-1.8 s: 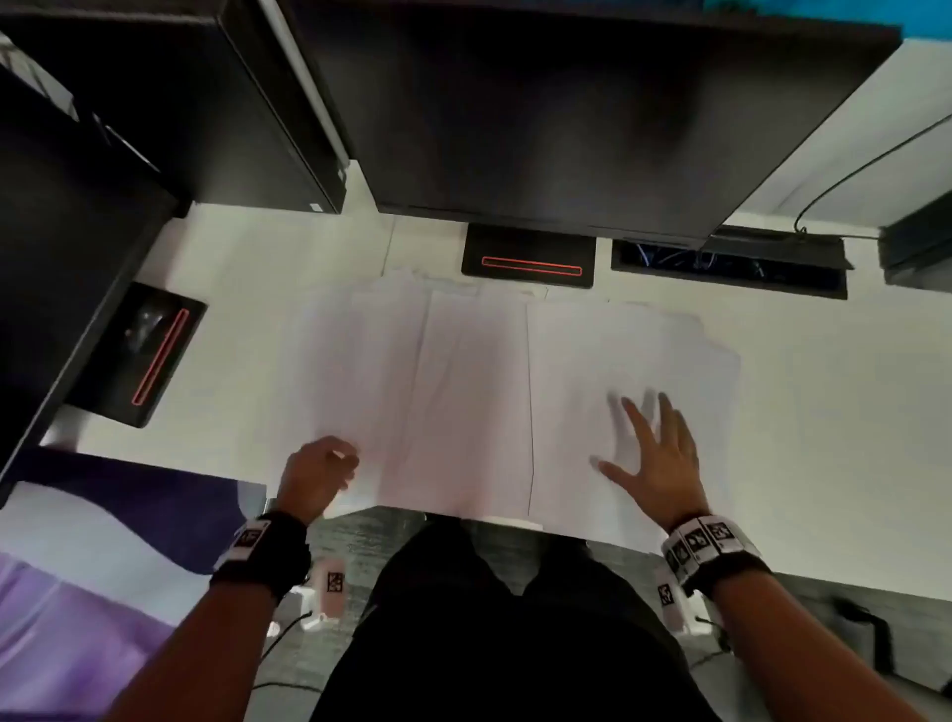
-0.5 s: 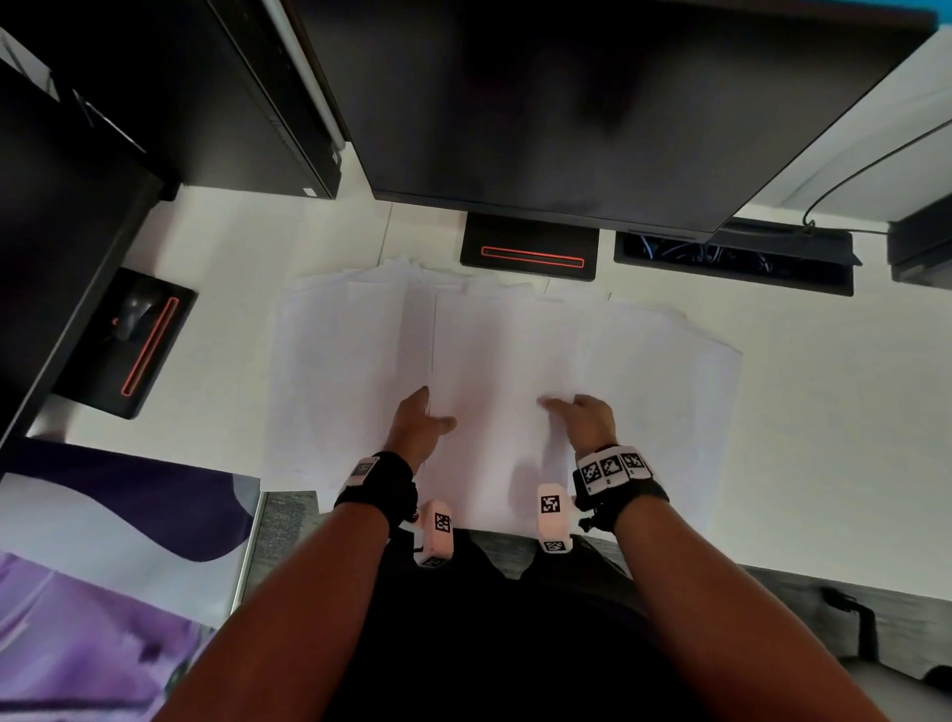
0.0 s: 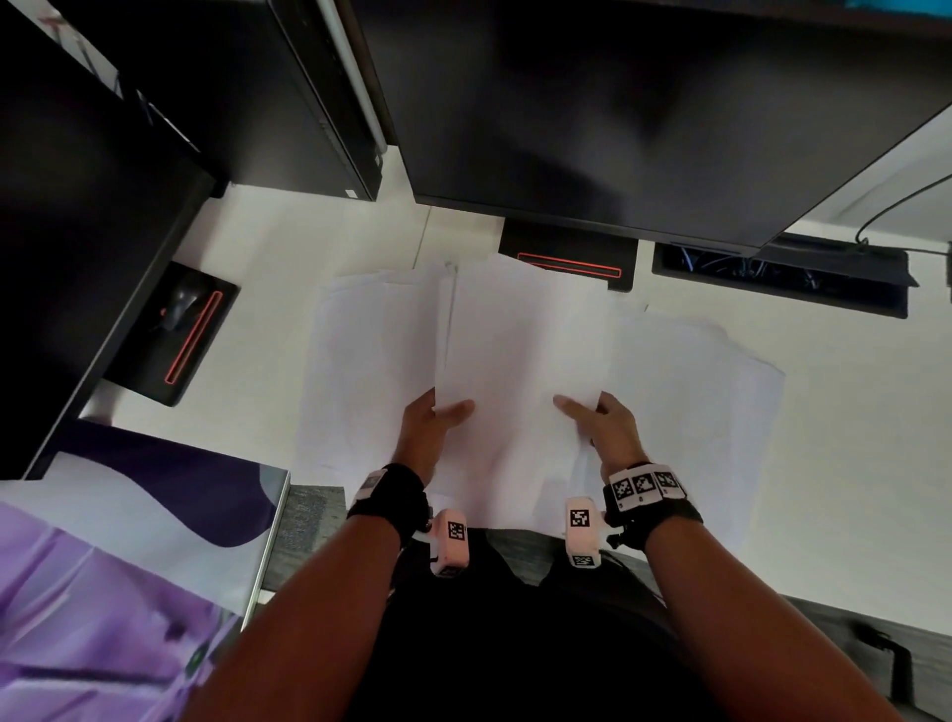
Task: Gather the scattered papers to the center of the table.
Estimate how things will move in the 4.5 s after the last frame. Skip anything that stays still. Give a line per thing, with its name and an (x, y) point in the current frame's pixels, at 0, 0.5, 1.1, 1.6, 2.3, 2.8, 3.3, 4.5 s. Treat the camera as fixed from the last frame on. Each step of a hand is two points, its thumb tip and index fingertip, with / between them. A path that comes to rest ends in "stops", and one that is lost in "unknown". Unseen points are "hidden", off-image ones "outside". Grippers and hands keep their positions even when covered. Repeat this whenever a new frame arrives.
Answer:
stack of white paper sheets: (521, 397) (522, 405) (522, 410) (520, 408) (516, 407) (520, 406) (491, 406) (534, 411)
left hand: (471, 406)/(468, 395) (369, 382)/(315, 375) (362, 375)/(306, 375) (352, 369)/(333, 372) (371, 378)/(364, 370) (387, 384)/(382, 376) stops
right hand: (555, 404)/(569, 407) (576, 412)/(572, 408) (582, 417)/(579, 413) (582, 421)/(577, 418) (585, 425)/(583, 424) (578, 416)/(585, 407) (500, 387)/(543, 371) (622, 426)/(703, 414)

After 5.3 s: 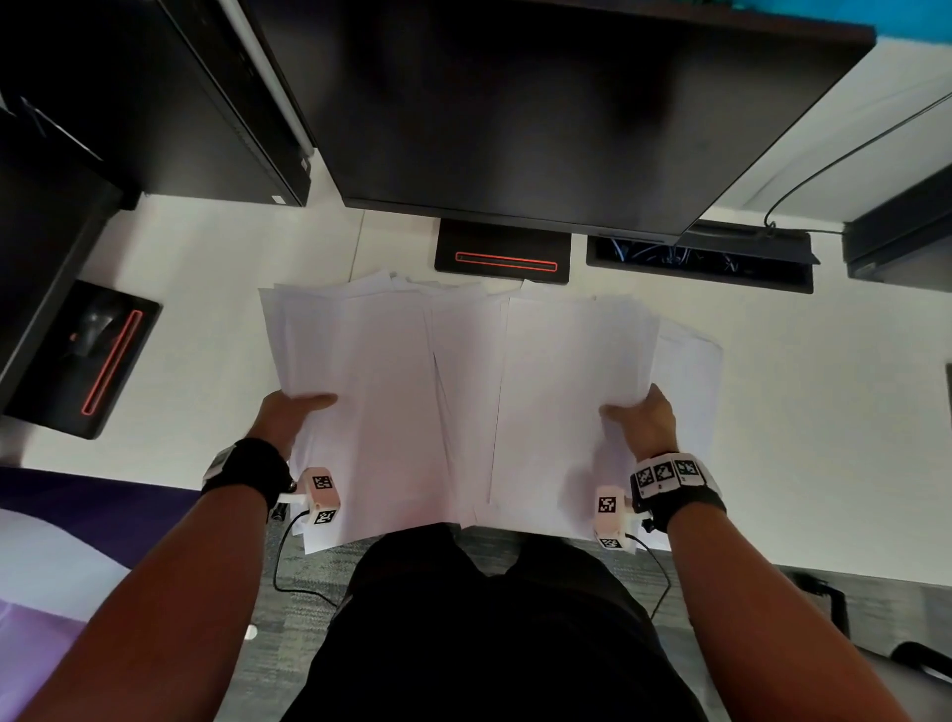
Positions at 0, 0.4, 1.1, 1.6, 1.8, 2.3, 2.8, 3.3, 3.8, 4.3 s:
stack of white paper sheets: (483, 409) (482, 410) (480, 408) (498, 403) (506, 395) (530, 357) (457, 387) (441, 396) (426, 392) (439, 404)
left hand: (337, 401)/(334, 388) (336, 400)/(333, 389) (332, 408)/(331, 396) (332, 405)/(323, 392) (331, 407)/(324, 394) (332, 403)/(326, 394) (266, 359)/(306, 376) (334, 414)/(322, 396) (315, 371)/(317, 388) (335, 406)/(324, 393)
right hand: (597, 409)/(618, 400) (620, 422)/(627, 413) (664, 402)/(660, 405) (683, 421)/(679, 414) (708, 400)/(697, 397) (687, 368)/(692, 375) (551, 395)/(548, 388) (552, 383)/(545, 372) (502, 381)/(497, 353) (480, 383)/(502, 358)

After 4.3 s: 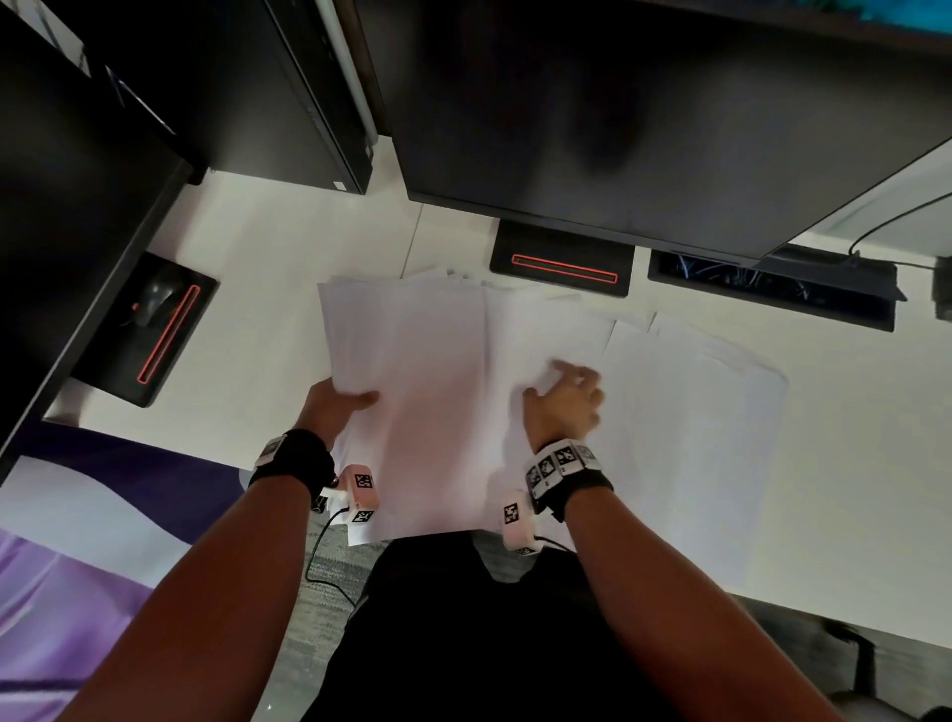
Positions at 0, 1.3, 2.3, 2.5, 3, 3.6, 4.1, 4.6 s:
stack of white paper sheets: (483, 409) (525, 418) (528, 415) (534, 396) (485, 412) (495, 416) stops
left hand: (380, 400)/(370, 385) (382, 402)/(373, 385) (382, 411)/(376, 389) (383, 405)/(378, 389) (370, 350)/(376, 374) (386, 398)/(379, 381) stops
right hand: (528, 393)/(552, 368) (671, 449)/(706, 453) (688, 434)/(692, 409) (684, 419)/(687, 376) (509, 396)/(534, 374) (564, 390)/(601, 405) (552, 385)/(579, 393) (579, 406)/(590, 409)

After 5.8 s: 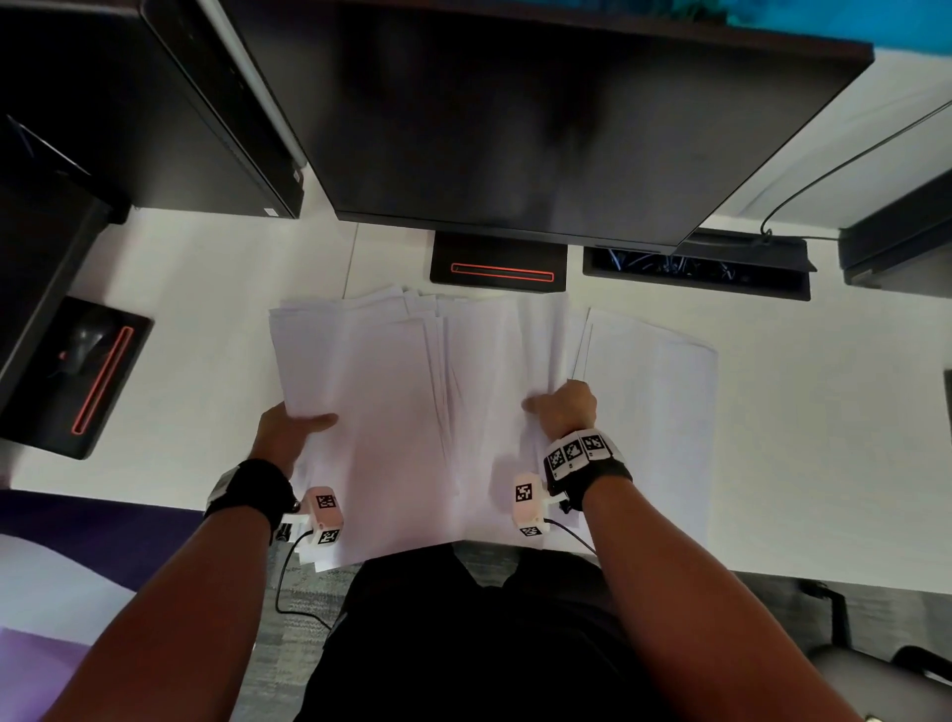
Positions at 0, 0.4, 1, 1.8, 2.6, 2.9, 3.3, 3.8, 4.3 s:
stack of white paper sheets: (454, 423) (476, 416) (438, 408) (412, 425) (422, 426) (419, 427) (461, 426) (476, 431) (476, 427)
left hand: (338, 423)/(327, 403) (337, 424)/(326, 404) (280, 371)/(311, 393) (338, 424)/(335, 411) (343, 404)/(334, 402) (347, 421)/(330, 409) stops
right hand: (531, 404)/(546, 402) (627, 399)/(644, 393) (508, 399)/(512, 363) (463, 414)/(461, 384) (487, 395)/(498, 389) (489, 401)/(495, 410) (615, 415)/(626, 418) (660, 427)/(674, 422) (667, 437)/(678, 438)

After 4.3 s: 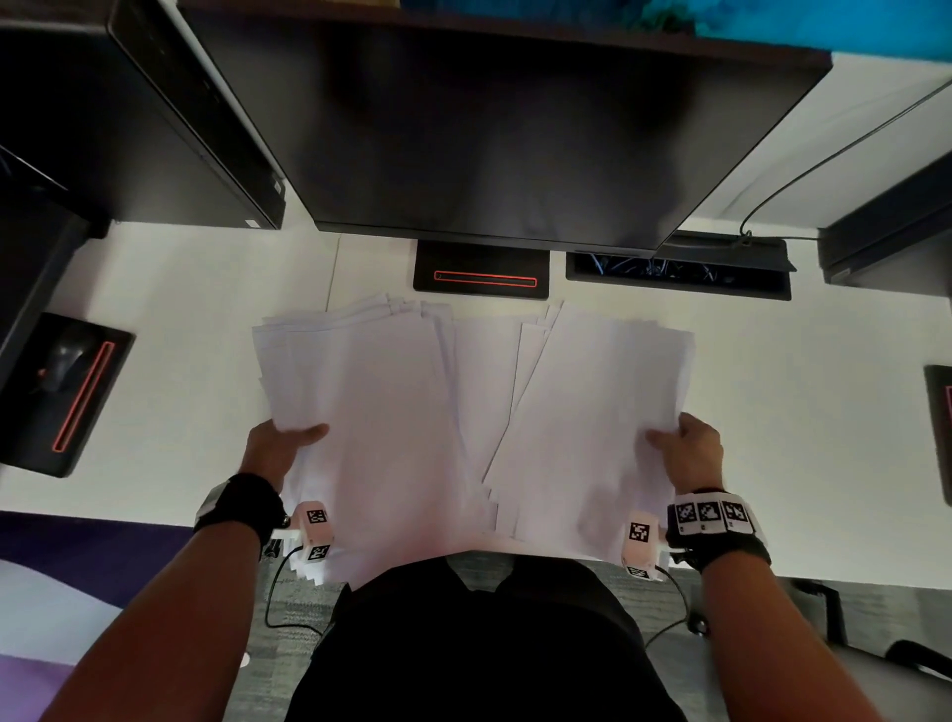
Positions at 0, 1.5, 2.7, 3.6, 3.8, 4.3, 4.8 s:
stack of white paper sheets: (461, 435) (444, 438) (421, 434) (472, 405) (414, 421) (388, 435) (386, 435)
left hand: (329, 433)/(315, 420) (328, 427)/(320, 418) (331, 429)/(325, 419) (323, 414)/(317, 413) (281, 382)/(310, 410) (345, 442)/(332, 427) (347, 447)/(339, 426)
right hand: (651, 439)/(662, 441) (607, 421)/(674, 437) (521, 424)/(534, 422) (593, 416)/(598, 393) (487, 428)/(496, 406) (467, 424)/(489, 415) (437, 420)/(467, 413)

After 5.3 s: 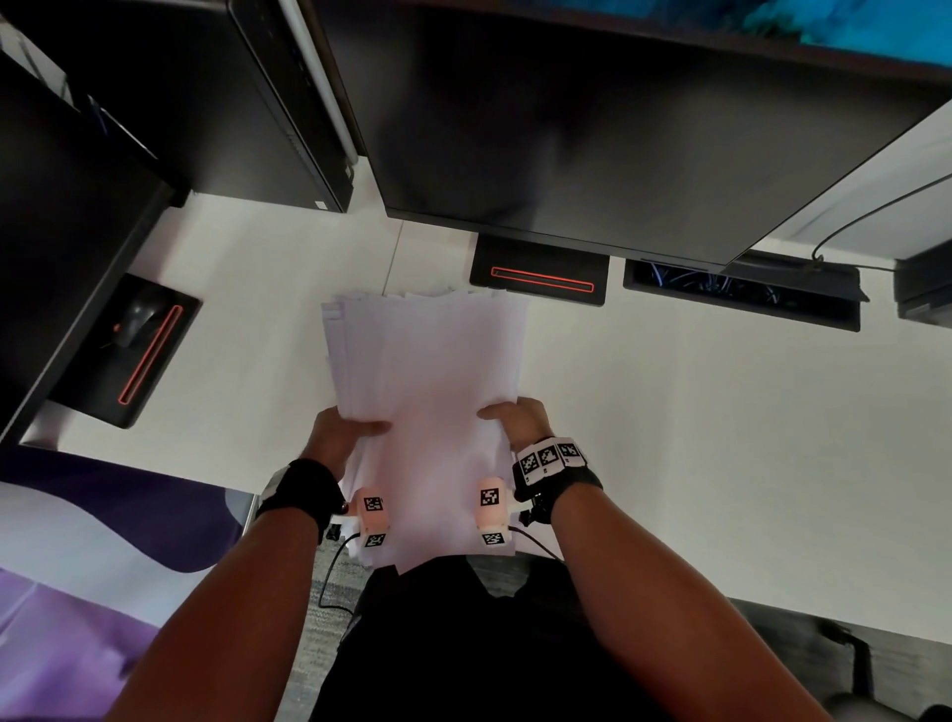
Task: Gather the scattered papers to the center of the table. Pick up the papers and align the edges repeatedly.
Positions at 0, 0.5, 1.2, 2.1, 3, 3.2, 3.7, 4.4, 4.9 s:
stack of white paper sheets: (428, 423) (484, 310) (561, 286) (567, 258) (571, 261) (579, 247) (562, 292) (558, 278) (559, 282)
left hand: (390, 434)/(382, 414) (418, 377)/(409, 351) (483, 296)/(475, 263) (505, 298)/(493, 303) (496, 243)/(499, 234) (512, 265)/(516, 243) (505, 299)/(488, 271) (513, 288)/(466, 243) (492, 227)/(452, 219)
right hand: (470, 418)/(477, 413) (543, 375)/(554, 376) (631, 304)/(639, 273) (595, 316)/(614, 297) (644, 265)/(654, 236) (639, 288)/(652, 251) (615, 331)/(655, 303) (607, 320)/(617, 285) (603, 311)/(613, 292)

